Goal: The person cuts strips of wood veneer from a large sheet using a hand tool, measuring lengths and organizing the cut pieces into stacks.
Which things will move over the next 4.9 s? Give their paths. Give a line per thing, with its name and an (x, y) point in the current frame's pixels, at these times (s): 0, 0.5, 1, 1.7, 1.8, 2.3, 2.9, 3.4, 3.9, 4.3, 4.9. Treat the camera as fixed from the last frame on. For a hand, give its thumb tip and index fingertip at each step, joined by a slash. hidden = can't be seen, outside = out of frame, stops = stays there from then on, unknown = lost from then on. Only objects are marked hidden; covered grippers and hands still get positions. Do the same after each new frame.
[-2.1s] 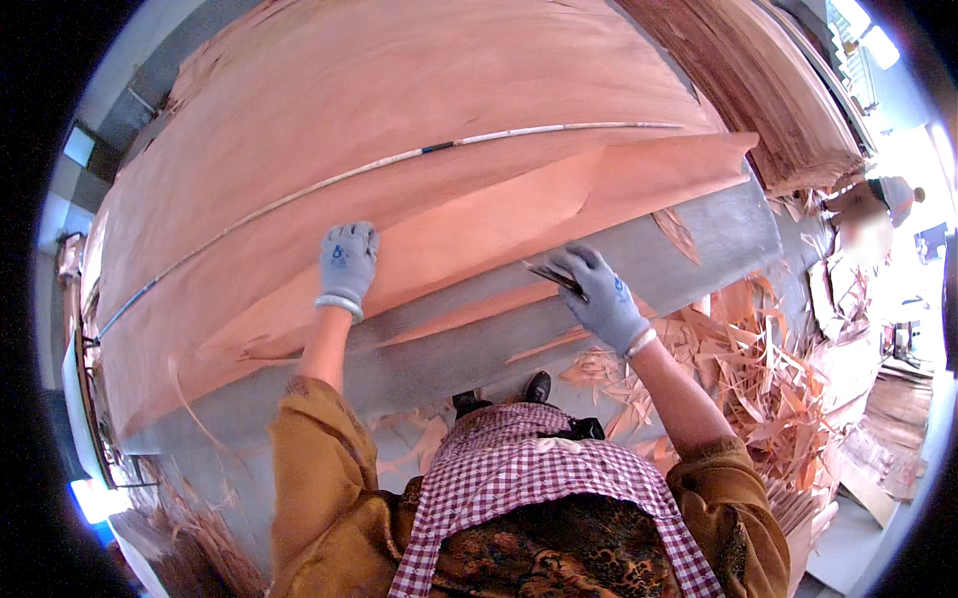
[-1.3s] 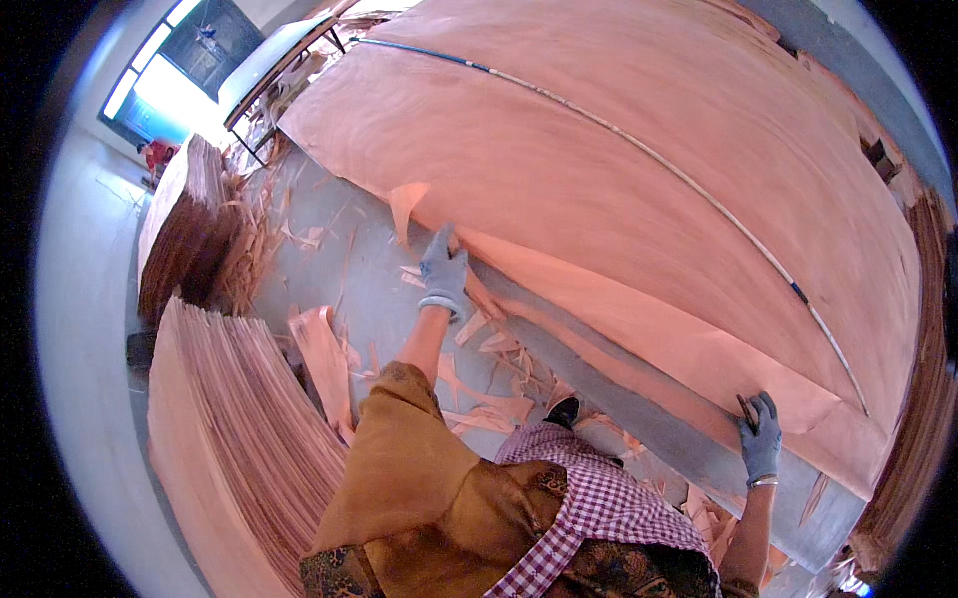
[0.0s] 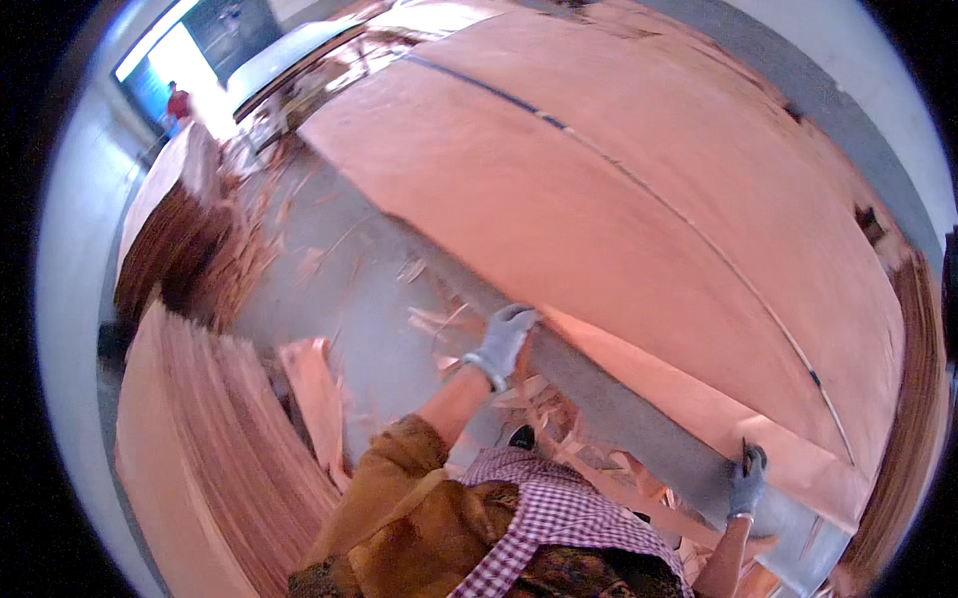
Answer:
dark utility knife: (745, 454) (738, 459) (753, 483) (776, 476) (782, 479) (803, 465) (754, 537) (663, 594) (662, 540) (664, 464) (599, 483)
large wood veneer sheet: (629, 209) (681, 221) (655, 270) (735, 303) (763, 317) (760, 311) (662, 344) (678, 357) (641, 284) (718, 302) (710, 316)
long blue and white measuring pole: (659, 197) (659, 197) (659, 197) (659, 197) (659, 197) (659, 197) (659, 197) (659, 197) (659, 197) (577, 377) (543, 415)
narrow veneer offcut: (591, 471) (580, 454) (564, 412) hidden hidden hidden hidden hidden hidden hidden hidden
left hand: (536, 319)/(539, 319) (535, 315)/(537, 317) (518, 317)/(526, 319) (495, 285)/(500, 288) (507, 269)/(511, 273) (519, 247)/(522, 251) (470, 281)/(478, 270) (416, 399)/(421, 390) (422, 384)/(422, 382) (490, 319)/(495, 329) (463, 310)/(466, 318)
right hand: (740, 470)/(750, 456) (736, 470)/(749, 455) (743, 494)/(749, 483) (763, 472)/(752, 470) (772, 471)/(763, 471) (790, 461)/(778, 468) (738, 535)/(733, 536) (648, 592)/(642, 593) (650, 542)/(665, 532) (660, 476)/(669, 473) (583, 497)/(592, 492)

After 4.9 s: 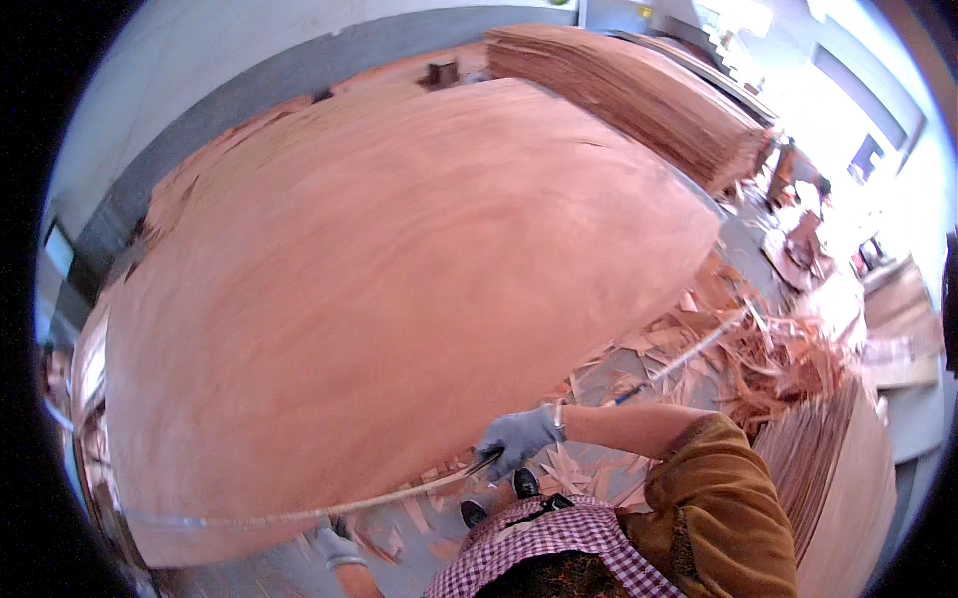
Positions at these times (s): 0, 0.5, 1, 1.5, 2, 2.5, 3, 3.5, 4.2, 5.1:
dark utility knife: (485, 462) (521, 419) (514, 404) (504, 422) (526, 422) (523, 405) (497, 421) (526, 403) (536, 412) (632, 485)
large wood veneer sheet: (397, 292) (341, 334) (321, 347) (340, 319) (375, 308) (411, 288) (388, 304) (328, 343) (334, 339) (446, 260)
long blue and white measuring pole: (397, 495) (436, 441) (371, 402) (388, 421) (426, 423) (433, 420) (421, 435) (388, 413) (375, 433) (438, 248)
left hand: (314, 512)/(322, 512) (370, 542)/(370, 535) (340, 490)/(348, 489) (336, 500)/(340, 497) (343, 518)/(344, 513) (344, 525)/(350, 521) (333, 521)/(340, 521) (325, 497)/(337, 502) (336, 510)/(343, 512) (398, 425)/(380, 402)
right hand: (492, 482)/(497, 469) (517, 439)/(520, 431) (508, 417)/(513, 404) (518, 418)/(517, 413) (533, 427)/(535, 417) (535, 408)/(523, 391) (515, 418)/(506, 410) (540, 400)/(537, 392) (541, 412)/(540, 403) (645, 494)/(639, 490)

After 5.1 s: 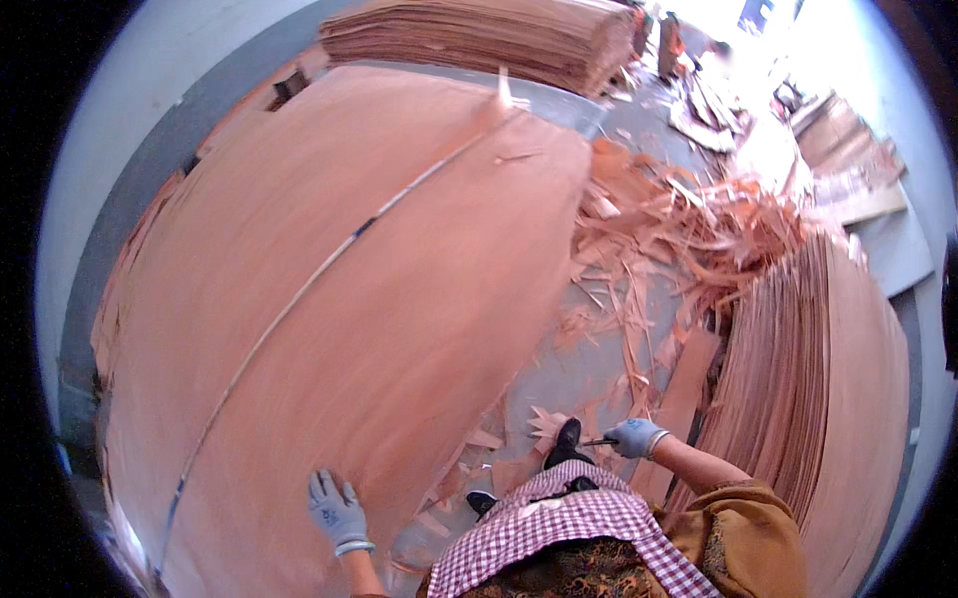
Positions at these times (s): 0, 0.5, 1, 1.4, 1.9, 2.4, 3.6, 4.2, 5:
dark utility knife: (600, 441) (666, 342) (706, 307) (720, 261) (624, 131) (549, 90) (494, 42) (435, 79) (448, 79)
white perforated tape strip: hidden hidden hidden hidden hidden hidden (493, 49) (461, 63) (461, 99)
left hand: (346, 488)/(322, 475) (477, 334)/(465, 323) (554, 153)/(555, 147) (566, 124)/(552, 114) (565, 137)/(550, 123) (573, 130)/(558, 122) (493, 52)/(488, 54) (466, 67)/(465, 69) (462, 103)/(465, 108)
right hand: (617, 446)/(610, 442) (674, 348)/(670, 347) (714, 317)/(711, 318) (726, 278)/(723, 279) (629, 132)/(622, 132) (552, 92)/(559, 98) (501, 42)/(499, 46) (442, 79)/(435, 79) (451, 79)/(448, 81)

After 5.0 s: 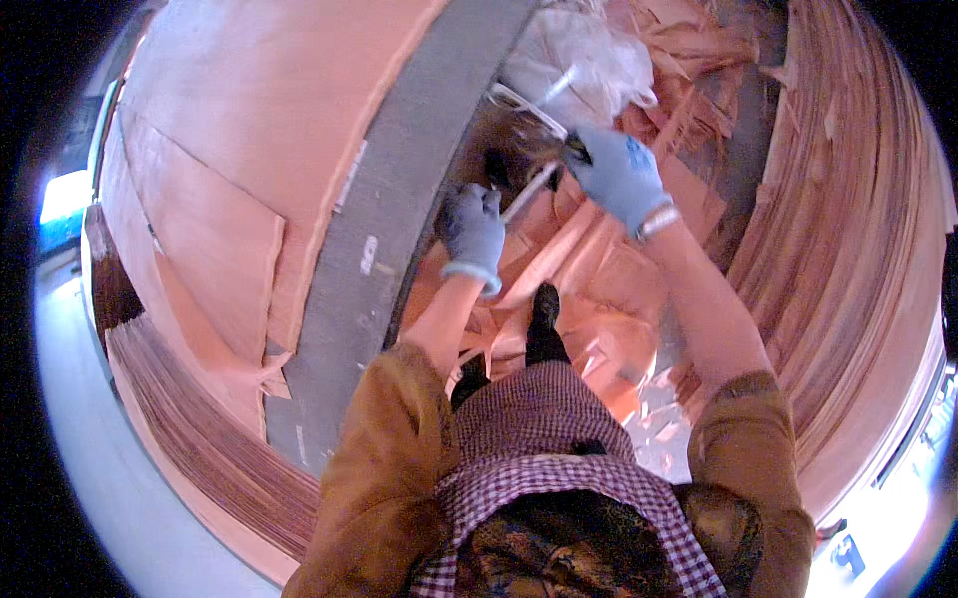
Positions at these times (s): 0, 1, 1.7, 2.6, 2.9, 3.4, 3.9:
dark utility knife: (575, 145) (431, 500) (515, 436) (455, 378) (454, 406) (542, 487) outside
white perforated tape strip: (527, 191) (390, 498) (413, 415) (390, 408) (403, 390) (399, 443) (278, 509)
wide split veneer strip: hidden (449, 302) (449, 302) (408, 346) (427, 376) (499, 458) (509, 562)
left hand: (495, 200)/(486, 209) (350, 480)/(353, 474) (331, 431)/(329, 421) (307, 445)/(295, 431) (328, 440)/(318, 428) (325, 450)/(319, 441) (225, 495)/(221, 487)
right hand: (568, 155)/(577, 146) (422, 515)/(423, 503) (509, 444)/(510, 445) (451, 389)/(449, 386) (450, 418)/(447, 411) (523, 493)/(525, 481) outside

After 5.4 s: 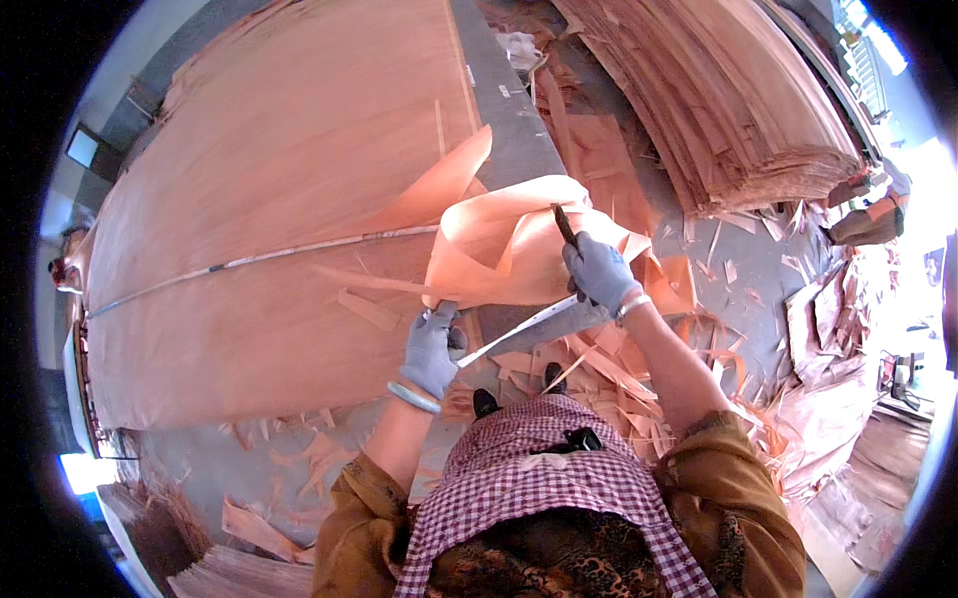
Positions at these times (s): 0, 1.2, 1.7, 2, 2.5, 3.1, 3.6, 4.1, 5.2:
dark utility knife: (564, 227) (570, 257) (558, 245) (537, 259) (604, 366) (574, 311) (586, 196) (624, 31) (201, 459)
white perforated tape strip: (519, 329) (528, 357) (543, 311) hidden hidden hidden (445, 373) (327, 525) (176, 500)
wide split veneer strip: (501, 224) (500, 222) (482, 200) (487, 211) (485, 216) (478, 230) (510, 264) (615, 180) (190, 413)
left hand: (446, 299)/(449, 316) (521, 352)/(530, 306) (504, 302)/(522, 270) (504, 310)/(521, 283) (514, 301)/(528, 278) (509, 315)/(523, 295) (519, 403)/(555, 363) (264, 540)/(266, 518) (155, 519)/(147, 507)
right hand: (570, 251)/(578, 258) (578, 280)/(587, 279) (566, 268)/(576, 280) (552, 294)/(562, 285) (614, 386)/(626, 381) (588, 335)/(595, 324) (580, 231)/(562, 182) (552, 75)/(561, 56) (210, 464)/(195, 451)

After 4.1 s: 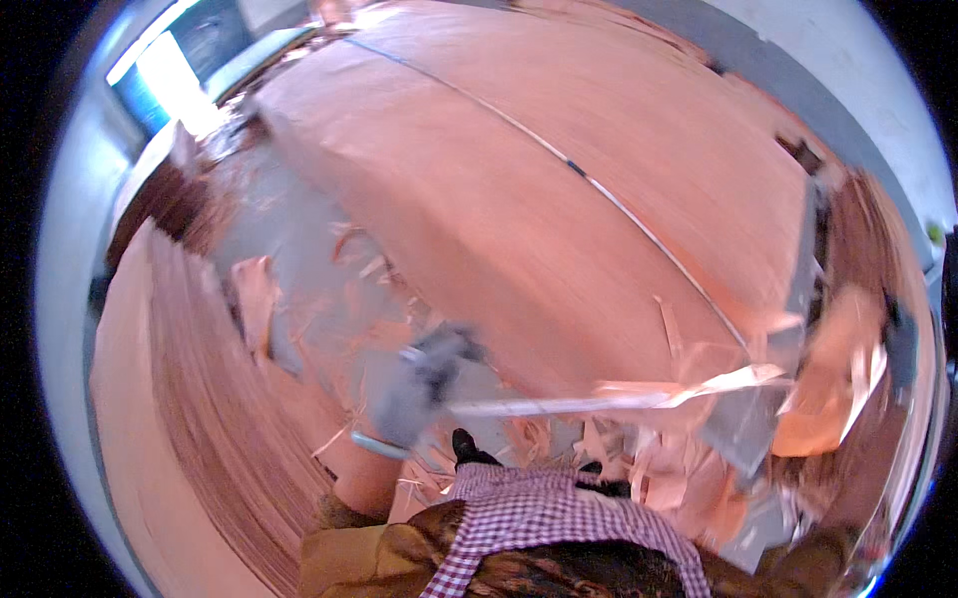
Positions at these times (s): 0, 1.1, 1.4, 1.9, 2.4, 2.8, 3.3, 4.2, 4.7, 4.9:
dark utility knife: (891, 314) (362, 226) (397, 209) (374, 130) (347, 70) (408, 250) (423, 272) (413, 302) (436, 262) (434, 241)
large wood veneer sheet: (554, 194) (554, 194) (554, 194) (554, 194) (554, 194) (428, 140) (413, 128) (419, 125) (408, 116) (404, 99)
white perforated tape strip: (561, 404) (291, 211) (268, 210) (275, 213) (281, 214) (285, 212) (291, 208) (286, 197) (284, 190) (284, 188)
wide split veneer strip: (823, 374) (457, 199) (475, 184) (439, 129) (392, 70) (406, 87) stops
left hand: (453, 351)/(467, 338) (242, 191)/(250, 177) (218, 191)/(224, 181) (267, 198)/(270, 197) (277, 175)/(280, 183) (284, 170)/(288, 177) (286, 175)/(288, 179) (283, 185)/(283, 189) (294, 156)/(295, 163) (310, 136)/(312, 146)
right hand: (862, 307)/(866, 301) (369, 239)/(364, 214) (398, 210)/(405, 208) (376, 135)/(376, 129) (359, 72)/(351, 45) (396, 244)/(398, 261) (417, 262)/(415, 269) (407, 293)/(405, 302) (423, 256)/(427, 268) (420, 237)/(426, 248)

